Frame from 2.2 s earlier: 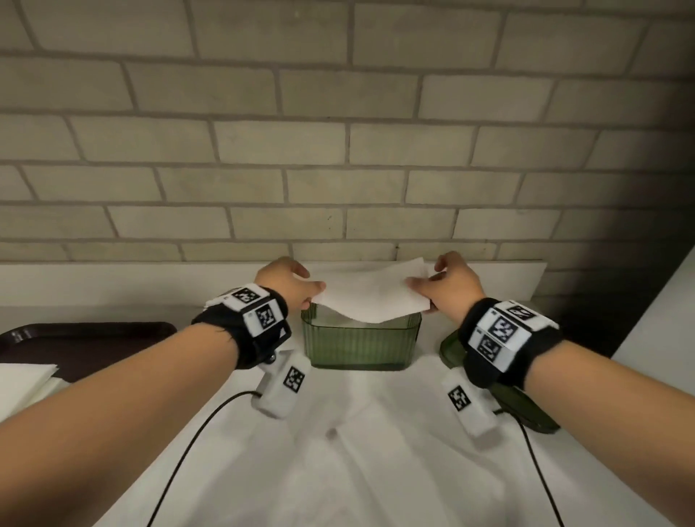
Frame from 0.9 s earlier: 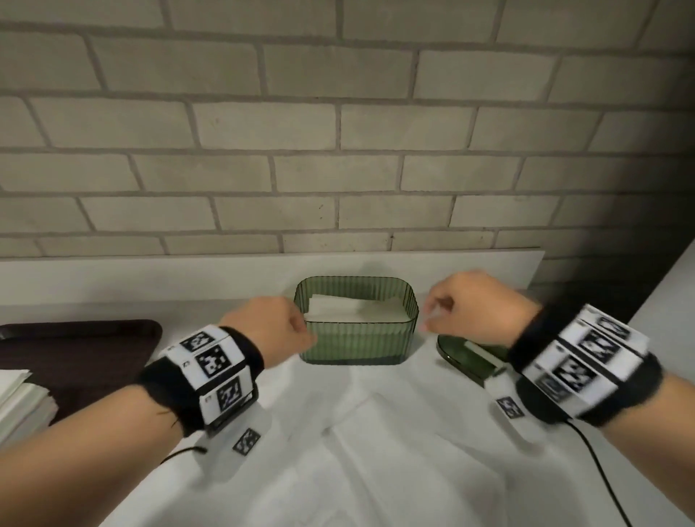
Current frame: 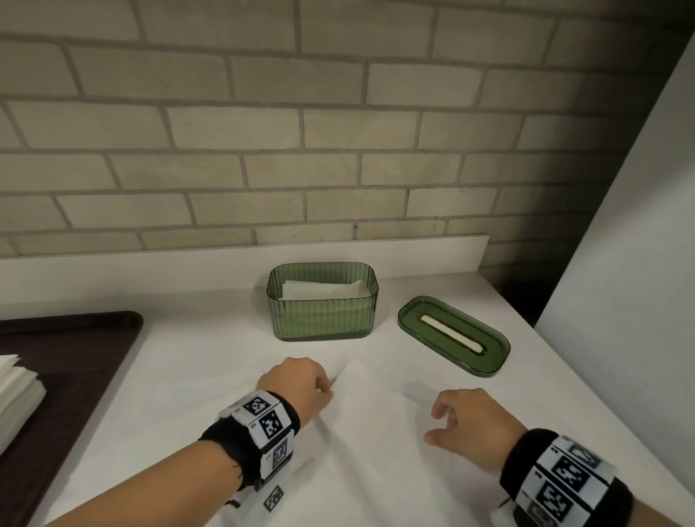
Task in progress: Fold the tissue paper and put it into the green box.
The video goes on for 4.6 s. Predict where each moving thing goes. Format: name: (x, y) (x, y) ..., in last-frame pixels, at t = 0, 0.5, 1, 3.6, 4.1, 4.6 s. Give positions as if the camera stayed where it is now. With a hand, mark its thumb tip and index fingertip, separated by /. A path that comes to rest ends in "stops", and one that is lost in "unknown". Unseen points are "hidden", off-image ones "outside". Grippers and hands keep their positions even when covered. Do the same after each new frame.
white folded tissue: (378, 424) (351, 408) (304, 308) hidden hidden (333, 284)
left hand: (332, 386)/(330, 389) (293, 363)/(291, 367) (245, 287)/(242, 290) unknown
right hand: (419, 428)/(429, 413) (406, 438)/(423, 420) (338, 343)/(345, 363) unknown

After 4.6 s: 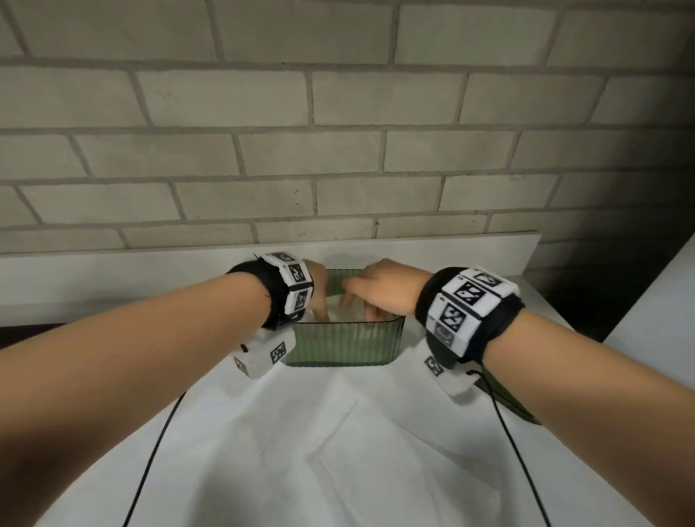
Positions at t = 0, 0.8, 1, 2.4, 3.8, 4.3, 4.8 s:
white folded tissue: (345, 312) (365, 338) (365, 338) (365, 338) hidden hidden hidden
white folded tissue: (380, 462) (380, 462) (396, 479) (318, 284) hidden (352, 306) (357, 310)
white folded tissue: hidden hidden hidden (457, 507) (401, 258) (391, 247) (402, 257)
left hand: (325, 321)/(313, 301) (352, 445)/(345, 421) (354, 450)/(348, 454) (275, 269)/(263, 271) unknown
right hand: (342, 282)/(343, 309) (470, 516)/(463, 478) (456, 505)/(459, 478) (480, 521)/(458, 453) (455, 273)/(450, 265) (435, 262)/(431, 255) (451, 264)/(439, 252)

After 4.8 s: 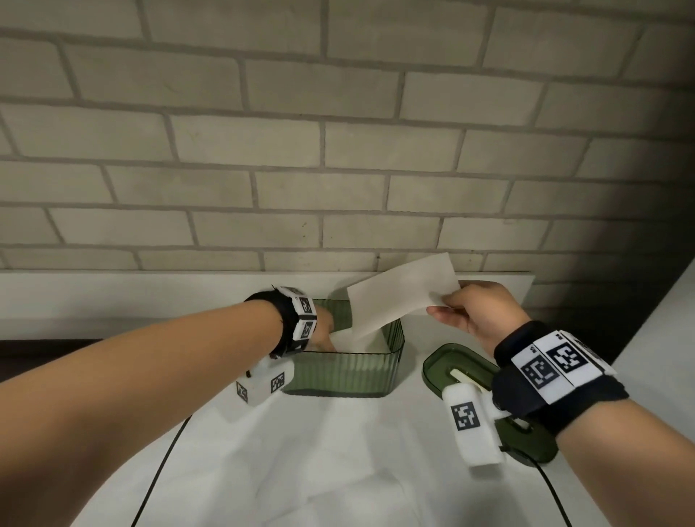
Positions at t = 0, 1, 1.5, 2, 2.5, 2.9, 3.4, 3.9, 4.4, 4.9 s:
white folded tissue: (401, 292) (332, 333) (326, 338) (315, 341) (326, 347) (326, 347) (326, 347) (326, 347) hidden hidden
white folded tissue: (347, 505) (347, 505) (347, 505) (347, 505) (347, 505) (347, 505) outside (384, 481) (337, 397) (328, 331)
left hand: (334, 351)/(323, 334) (276, 359)/(277, 334) (259, 405)/(257, 384) (250, 417)/(249, 398) outside outside/(322, 490) (339, 508)/(324, 495) (347, 430)/(345, 425) (289, 324)/(275, 313) (279, 342)/(263, 308)
right hand: (447, 302)/(436, 289) (369, 338)/(374, 341) (360, 343)/(361, 331) (332, 352)/(340, 331) (327, 334)/(329, 337) outside outside (452, 450)/(448, 445) (393, 402)/(399, 437) (379, 350)/(390, 322)

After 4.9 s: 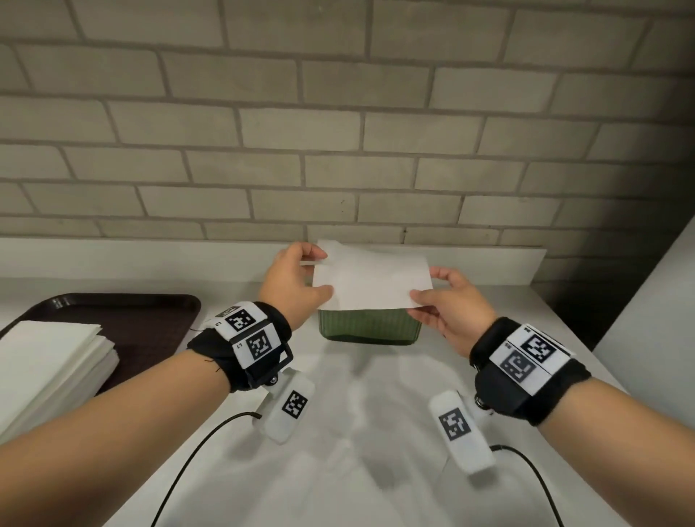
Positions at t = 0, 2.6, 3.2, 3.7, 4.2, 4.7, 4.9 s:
white folded tissue: (371, 279) (374, 303) (370, 315) stops
left hand: (335, 285)/(326, 256) (359, 293)/(352, 279) (266, 457)/(268, 431) outside/(196, 505) (158, 470)/(145, 457) (194, 421)/(173, 401) (195, 420)/(186, 398)
right hand: (411, 295)/(419, 275) (390, 289)/(392, 268) (495, 502)/(471, 451) outside/(417, 519) (287, 439)/(303, 412) (291, 420)/(311, 415) (289, 414)/(304, 407)

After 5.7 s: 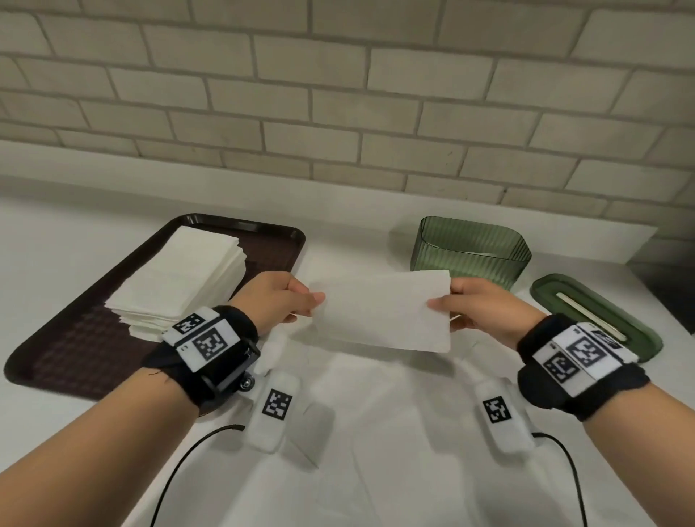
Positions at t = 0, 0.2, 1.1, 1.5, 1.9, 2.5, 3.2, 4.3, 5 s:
white folded tissue: (381, 310) (404, 302) (552, 293) (545, 281) (501, 241) (485, 238) (473, 242) (491, 230) (491, 230)
white folded tissue: hidden hidden hidden hidden hidden hidden (370, 339) (377, 314) (409, 261)
left hand: (322, 294)/(306, 300) (341, 272)/(326, 277) (489, 293)/(477, 303) (484, 256)/(477, 254) (453, 223)/(432, 211) (412, 234)/(406, 223) (338, 348)/(317, 309) (341, 275)/(356, 277) (352, 234)/(361, 231)
right hand: (429, 303)/(426, 307) (455, 299)/(439, 293) (595, 288)/(569, 276) (585, 292)/(566, 276) (531, 244)/(530, 233) (518, 226)/(499, 224) (500, 244)/(494, 236) (468, 222)/(462, 227) (481, 222)/(427, 246)

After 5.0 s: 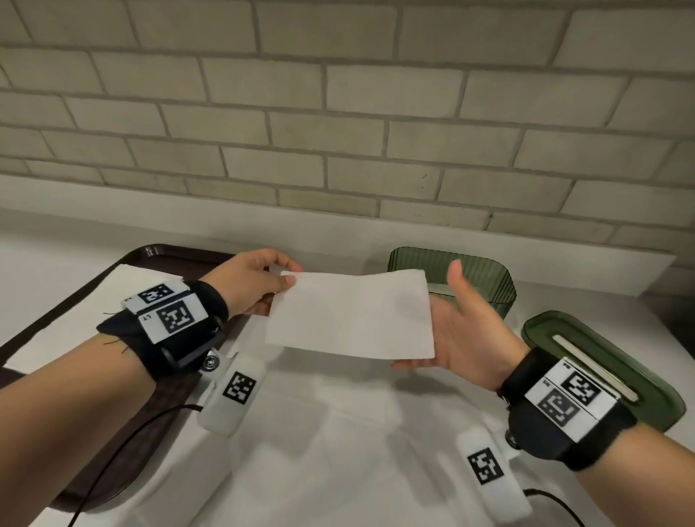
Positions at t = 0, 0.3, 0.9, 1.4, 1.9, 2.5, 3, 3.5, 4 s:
white folded tissue: (352, 314) (408, 301) (458, 272) (443, 286) (444, 270) (426, 285) (414, 278) (425, 283) hidden
white folded tissue: hidden hidden (347, 364) (326, 355) (306, 340) (357, 334) (366, 298) (402, 241) (446, 274)
left hand: (294, 278)/(302, 275) (309, 287)/(310, 306) (310, 360)/(303, 341) (288, 307)/(294, 310) (287, 296)/(290, 301) (323, 276)/(328, 282) (332, 234)/(351, 243) (351, 218)/(366, 218) (404, 235)/(413, 242)
right hand: (432, 270)/(375, 295) (445, 294)/(430, 287) (487, 270)/(498, 265) (475, 285)/(489, 270) (483, 261)/(466, 244) (456, 284)/(445, 266) (426, 290)/(431, 283) (452, 272)/(444, 281) (499, 275)/(509, 260)

